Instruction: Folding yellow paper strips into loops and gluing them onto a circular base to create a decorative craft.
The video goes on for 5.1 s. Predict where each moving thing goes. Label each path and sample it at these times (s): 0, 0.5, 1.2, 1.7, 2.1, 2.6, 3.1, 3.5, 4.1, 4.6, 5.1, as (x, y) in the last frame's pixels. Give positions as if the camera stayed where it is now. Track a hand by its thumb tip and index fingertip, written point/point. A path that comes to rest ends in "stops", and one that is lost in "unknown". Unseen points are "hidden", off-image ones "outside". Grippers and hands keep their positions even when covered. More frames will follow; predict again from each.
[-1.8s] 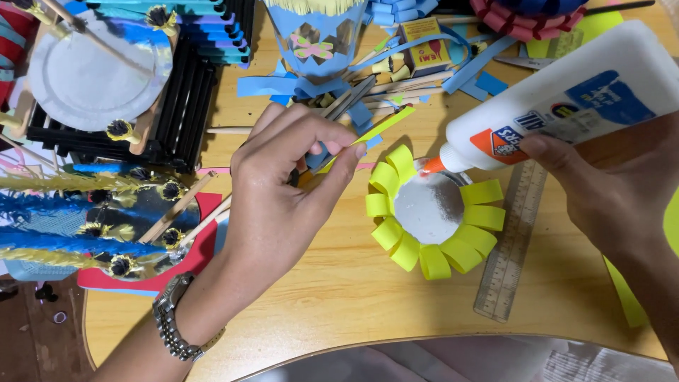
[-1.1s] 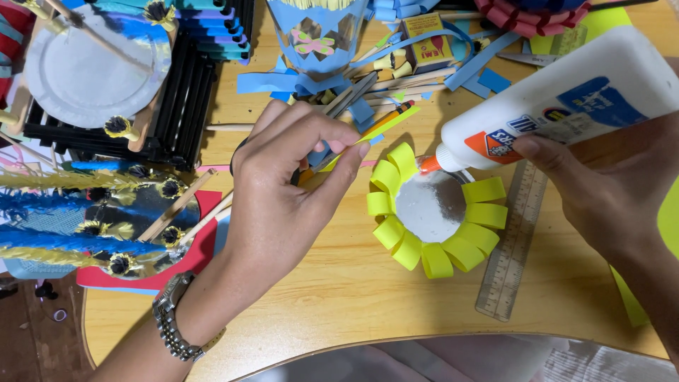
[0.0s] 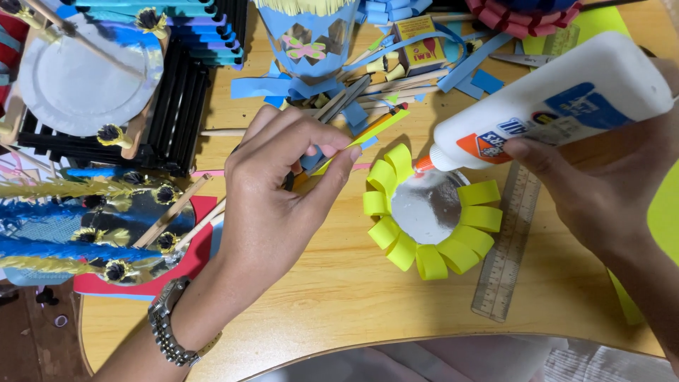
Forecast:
white glue bottle with orange nozzle: (552, 108) (582, 85) (579, 79) (548, 80) (545, 86) stops
yellow paper strip: (366, 136) (367, 135) (361, 143) (391, 157) (394, 146) (399, 146) (401, 147) (402, 149) (435, 174) (502, 136) (454, 191)
round foil base with yellow paper loops: (426, 209) (426, 209) (426, 209) (426, 209) (426, 209) (426, 209) (426, 209) (426, 209) (426, 209) (433, 204) (431, 271)
left hand: (352, 146)/(347, 160) (351, 145)/(350, 160) (352, 150)/(351, 166) (374, 186)/(353, 203) (366, 183)/(359, 196) (354, 175)/(348, 189) (356, 177)/(349, 191) (359, 177)/(352, 192) (403, 201)/(406, 205) (430, 255)/(422, 226) (396, 304)/(409, 265)
right hand: (515, 141)/(611, 80) (564, 107)/(604, 57) (541, 102)/(521, 103) (521, 137)/(479, 132) (508, 191)/(458, 177) (478, 185)/(424, 165) (469, 186)/(421, 164) (469, 189)/(419, 165) (443, 205)/(485, 110) (509, 154)/(586, 59) (461, 207)/(473, 131)

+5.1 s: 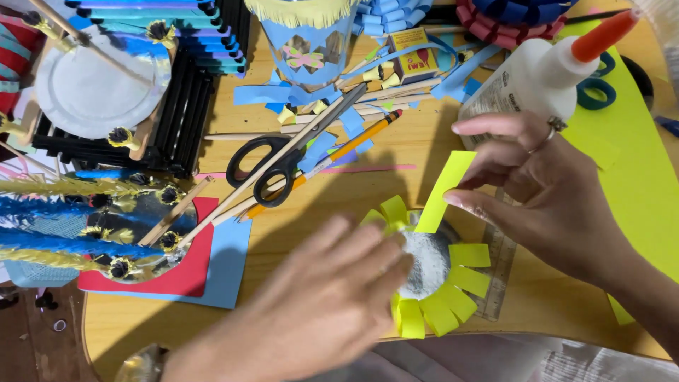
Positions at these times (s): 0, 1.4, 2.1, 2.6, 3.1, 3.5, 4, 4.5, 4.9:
yellow paper strip: (446, 191) (423, 185) (420, 189) (417, 191) (413, 187) (409, 190) (409, 190) (482, 172) (513, 167)
round foil base with yellow paper loops: (421, 265) (417, 260) (418, 261) (419, 260) (420, 258) (421, 259) (423, 270) (430, 264) (461, 263)
left hand: (388, 297)/(400, 260) (380, 257)/(406, 226) (380, 255)/(401, 232) (380, 251)/(402, 234) (375, 246)/(409, 225) (373, 278)/(377, 246) (351, 257)/(363, 240) (420, 273)/(421, 246) (439, 247)/(449, 251)
right hand: (450, 204)/(459, 132) (424, 190)/(421, 130) (424, 193)/(421, 134) (426, 181)/(442, 128) (444, 172)/(457, 141) (450, 225)/(450, 174) (432, 236)/(422, 174) (480, 233)/(508, 169) (497, 239)/(537, 158)

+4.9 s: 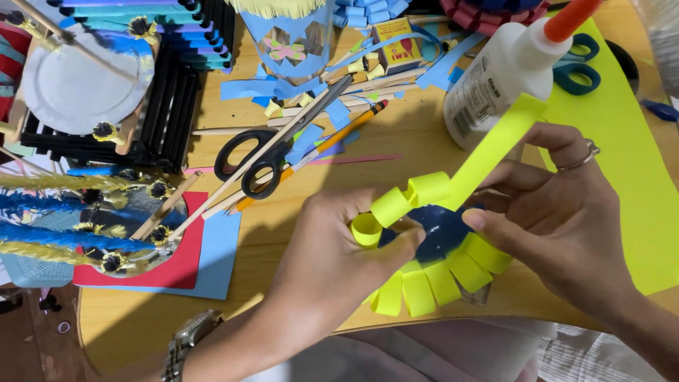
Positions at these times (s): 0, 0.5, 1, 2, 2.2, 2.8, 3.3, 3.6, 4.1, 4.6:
white glue bottle with orange nozzle: (502, 83) (502, 83) (502, 83) (502, 83) (502, 83) (502, 83) (502, 83) (502, 83) (500, 68) (582, 47)
yellow paper strip: (493, 152) (509, 161) (507, 164) (491, 134) (485, 133) (432, 127) (408, 121) (406, 128) (379, 126) (378, 130)
round foil base with yellow paper loops: (426, 236) (433, 240) (433, 238) (444, 221) (444, 217) (417, 207) (401, 200) (400, 204) (400, 200) (407, 202)
left hand: (418, 229)/(427, 232) (423, 231)/(423, 244) (424, 233)/(424, 242) (438, 221)/(440, 226) (434, 218)/(432, 224) (409, 210)/(409, 206) (393, 198)/(392, 190) (395, 197)/(397, 185) (387, 174)/(391, 157) (396, 193)/(396, 181)
right hand: (475, 221)/(512, 140) (464, 224)/(515, 134) (464, 224)/(504, 135) (465, 202)/(507, 109) (478, 191)/(517, 98) (574, 121)/(592, 117) (569, 71)/(582, 79) (627, 70)/(597, 122) (471, 132)/(519, 86) (616, 54)/(569, 57)

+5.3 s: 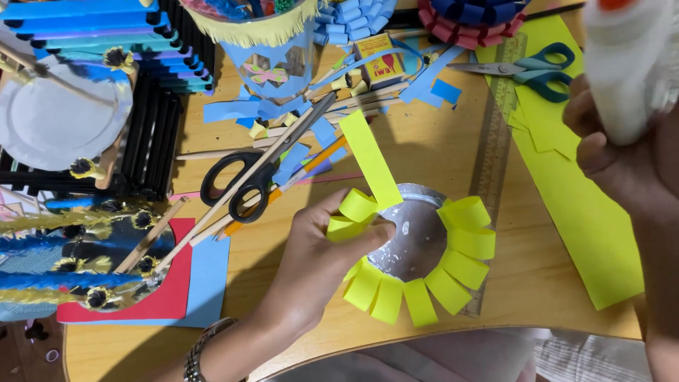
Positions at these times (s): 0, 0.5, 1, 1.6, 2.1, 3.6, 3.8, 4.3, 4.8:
white glue bottle with orange nozzle: (628, 64) (620, 86) (603, 106) (574, 139) (557, 172) (544, 187) (545, 189) (546, 190) (552, 188)
yellow paper strip: (370, 159) (395, 169) (382, 171) (389, 177) (385, 176) (388, 177) (388, 177) (387, 177) (384, 173)
round foil base with yellow paper loops: (406, 240) (405, 245) (410, 250) (411, 254) (408, 255) (412, 260) (412, 260) (411, 259) (409, 254)
left hand: (392, 228)/(391, 209) (394, 237)/(401, 205) (394, 237)/(394, 210) (396, 252)/(391, 249) (398, 244)/(402, 231) (403, 249)/(407, 236) (403, 248)/(411, 231) (402, 247)/(405, 235) (400, 242)/(406, 228)
right hand: (661, 78)/(612, 58) (609, 88)/(576, 52) outside/(670, 55) (543, 182)/(571, 106) (502, 215)/(539, 166) (466, 227)/(523, 173) (465, 228)/(508, 181) (469, 229)/(529, 179) (472, 218)/(548, 170)

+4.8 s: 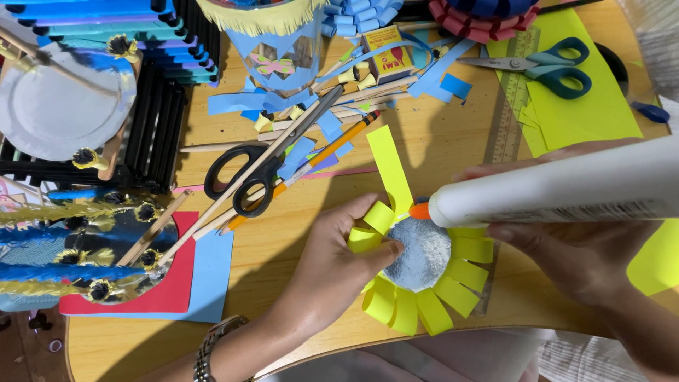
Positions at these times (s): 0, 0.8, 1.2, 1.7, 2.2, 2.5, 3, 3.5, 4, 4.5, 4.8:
white glue bottle with orange nozzle: (568, 188) (600, 84) (493, 89) stops
yellow paper strip: (389, 170) (390, 171) (395, 177) (433, 208) (432, 221) (433, 220) (425, 222) stops
round foil base with yellow paper loops: (415, 254) (411, 251) (413, 257) (425, 292) (423, 292) (423, 285) (422, 285) (423, 283) (424, 281) (423, 274) (422, 274)
left hand: (406, 242)/(411, 227) (403, 243)/(407, 203) (405, 247)/(413, 231) (414, 279)/(420, 224) (413, 280)/(436, 239) (412, 273)/(431, 239) (416, 267)/(433, 239) (418, 260)/(434, 241) (421, 248)/(436, 233) (417, 242)/(434, 228) (417, 242)/(434, 230)
right hand: (481, 218)/(562, 169) (581, 101)/(584, 94) (473, 85)/(462, 112) (524, 180)/(486, 165) (499, 218)/(489, 178) (474, 246)/(465, 236) (468, 264)/(443, 247) (462, 258)/(434, 245) (460, 261)/(430, 247) (454, 242)/(457, 166) (440, 242)/(432, 189)

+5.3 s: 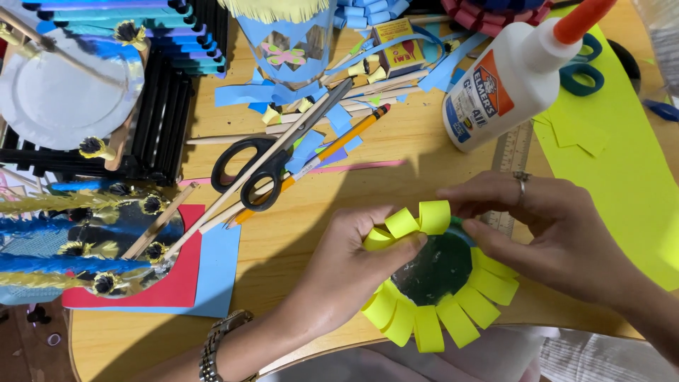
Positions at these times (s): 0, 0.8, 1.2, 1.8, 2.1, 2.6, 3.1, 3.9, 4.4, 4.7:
left hand: (425, 235)/(441, 226) (425, 238)/(434, 243) (428, 233)/(439, 232) (425, 234)/(443, 230) (420, 235)/(443, 234) (423, 235)/(425, 247) (424, 235)/(440, 231) (424, 233)/(440, 229) (423, 227)/(440, 222) (422, 226)/(432, 230)
right hand: (464, 228)/(445, 196) (448, 218)/(443, 205) (461, 209)/(438, 187) (437, 234)/(426, 181) (436, 229)/(425, 178) (435, 228)/(425, 177) (438, 230)/(426, 176) (438, 229)/(429, 171) (437, 230)/(428, 170) (448, 226)/(434, 161)

